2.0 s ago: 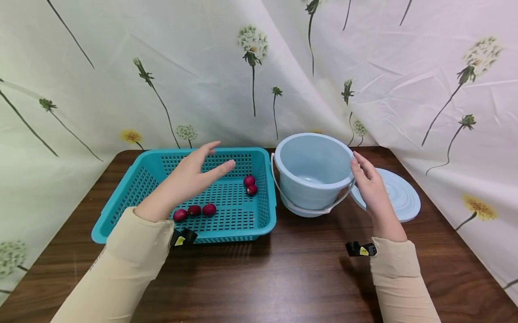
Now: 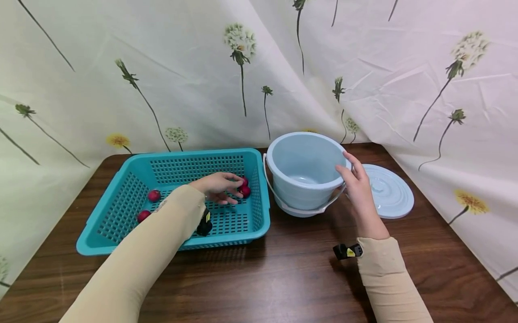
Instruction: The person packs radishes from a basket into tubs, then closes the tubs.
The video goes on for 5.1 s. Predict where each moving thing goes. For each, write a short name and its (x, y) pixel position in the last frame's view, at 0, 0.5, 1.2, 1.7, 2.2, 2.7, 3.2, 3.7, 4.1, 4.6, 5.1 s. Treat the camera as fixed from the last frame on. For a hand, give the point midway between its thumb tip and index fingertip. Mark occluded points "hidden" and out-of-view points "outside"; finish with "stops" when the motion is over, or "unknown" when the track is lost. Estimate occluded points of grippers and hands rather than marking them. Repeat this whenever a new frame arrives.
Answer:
red radish: (244, 191) (246, 190) (245, 183) (250, 162) (265, 153) (280, 147) (298, 140) (306, 144) (309, 149) (311, 151) (315, 179)
left hand: (232, 181) (237, 188) (238, 183) (243, 162) (258, 153) (273, 147) (292, 140) (300, 143) (303, 150) stops

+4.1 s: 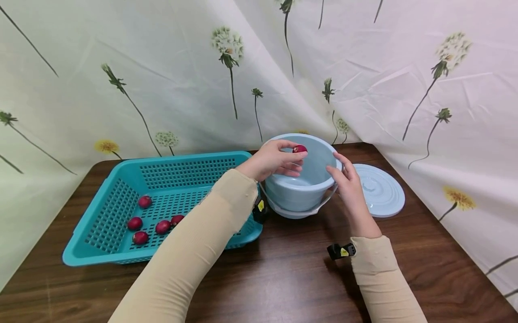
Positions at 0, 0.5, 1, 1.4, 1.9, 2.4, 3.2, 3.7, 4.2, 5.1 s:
red radish: (299, 151) (302, 152) (307, 181) hidden hidden hidden hidden hidden hidden hidden
left hand: (294, 152) (296, 152) (297, 152) (297, 150) (288, 140) (246, 139) (231, 163) (228, 166) (224, 169) (222, 185)

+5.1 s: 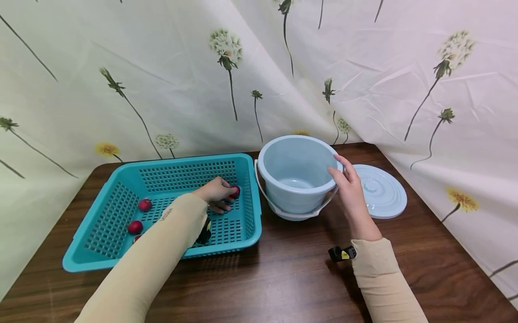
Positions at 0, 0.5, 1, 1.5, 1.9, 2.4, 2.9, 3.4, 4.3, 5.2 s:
red radish: (235, 191) (235, 192) (235, 187) (234, 171) (239, 159) (250, 150) (265, 143) (285, 141) (298, 154) hidden
left hand: (222, 188) (227, 189) (227, 184) (227, 169) (229, 157) (243, 149) (259, 143) (279, 142) (293, 155) (294, 155)

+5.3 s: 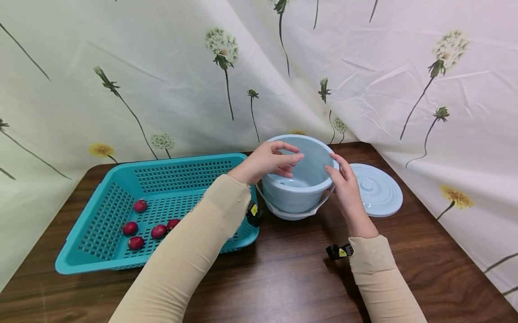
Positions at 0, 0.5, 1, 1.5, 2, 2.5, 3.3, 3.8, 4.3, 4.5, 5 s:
red radish: (140, 206) (140, 206) (140, 206) hidden hidden hidden hidden hidden (140, 204) (141, 203) (147, 197)
left hand: (291, 155) (278, 146) (241, 137) (209, 139) (183, 146) (163, 154) (141, 173) (133, 181) (135, 190) (138, 194) (145, 199)

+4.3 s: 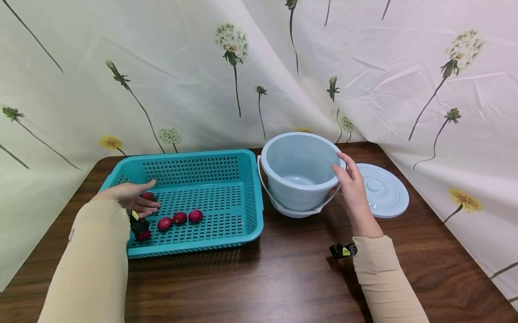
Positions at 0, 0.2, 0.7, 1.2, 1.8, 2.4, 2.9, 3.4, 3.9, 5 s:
red radish: (147, 197) (149, 196) (155, 191) (161, 186) (180, 178) (202, 168) (219, 162) (237, 158) (259, 152) (291, 153)
left hand: (143, 183) (145, 187) (153, 192) (158, 184) (176, 177) (197, 169) (212, 164) (231, 161) (253, 153) (285, 153)

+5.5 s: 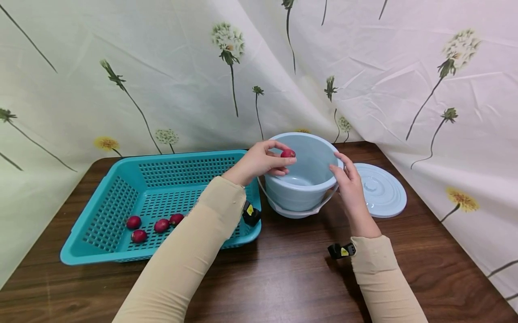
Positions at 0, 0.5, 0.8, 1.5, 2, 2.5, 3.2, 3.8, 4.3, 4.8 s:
red radish: (288, 155) (295, 164) hidden hidden hidden hidden hidden hidden hidden hidden
left hand: (282, 155) (283, 156) (282, 157) (283, 154) (266, 157) (239, 169) (205, 186) (196, 188) (189, 183) (187, 186)

